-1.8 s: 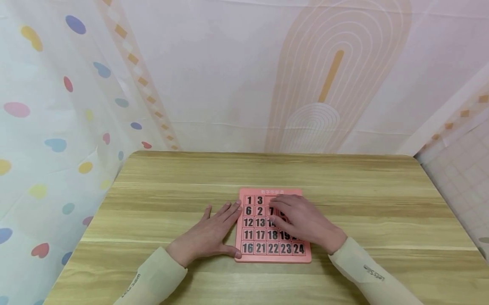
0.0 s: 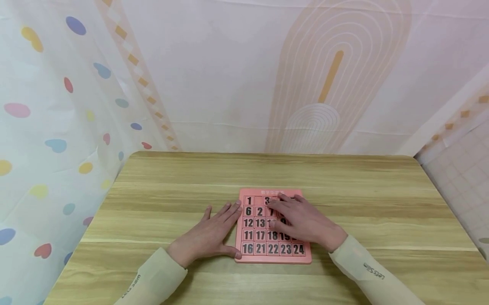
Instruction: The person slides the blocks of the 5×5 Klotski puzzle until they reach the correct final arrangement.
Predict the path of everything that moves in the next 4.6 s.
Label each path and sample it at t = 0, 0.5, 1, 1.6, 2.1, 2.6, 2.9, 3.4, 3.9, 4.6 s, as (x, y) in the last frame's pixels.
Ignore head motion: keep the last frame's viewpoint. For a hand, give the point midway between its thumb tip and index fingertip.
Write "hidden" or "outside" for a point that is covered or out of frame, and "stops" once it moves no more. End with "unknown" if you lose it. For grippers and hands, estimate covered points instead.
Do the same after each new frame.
pink number 2 tile: (260, 212) (260, 212) (260, 212) (260, 212) (260, 212) (260, 209) (261, 207) (260, 204) stops
right hand: (257, 212) (260, 213) (262, 213) (257, 223) (254, 227) (253, 224) (253, 222) (253, 219) (252, 216) (268, 205)

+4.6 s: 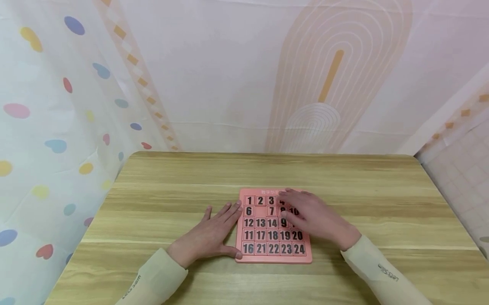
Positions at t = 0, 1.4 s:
right hand: (268, 205) (291, 221)

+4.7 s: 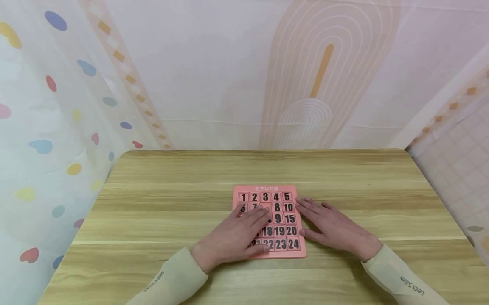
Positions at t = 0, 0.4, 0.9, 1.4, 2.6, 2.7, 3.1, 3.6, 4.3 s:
pink number 8 tile: (277, 208) (277, 208) (277, 207) hidden hidden hidden (265, 208) stops
left hand: (259, 229) (269, 230) (273, 227) unknown

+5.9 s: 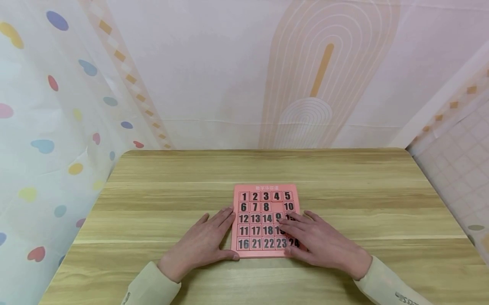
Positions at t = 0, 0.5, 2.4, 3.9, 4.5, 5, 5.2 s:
pink number 9 tile: (278, 218) (278, 216) (277, 207) stops
right hand: (270, 235) (268, 233) (268, 225) (288, 222) (286, 225) stops

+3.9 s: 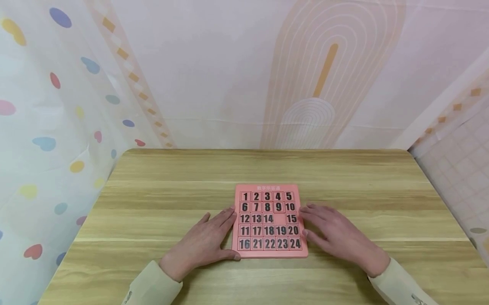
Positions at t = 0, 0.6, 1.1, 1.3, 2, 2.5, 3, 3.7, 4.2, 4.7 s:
pink number 14 tile: (268, 219) (268, 219) (268, 219) (268, 219) (268, 219) (268, 218) (274, 219) (280, 219) (280, 219) hidden
right hand: (289, 222) (287, 225) (285, 227) (284, 228) (269, 237) (260, 236) (265, 236) (270, 236) (270, 235) (255, 236)

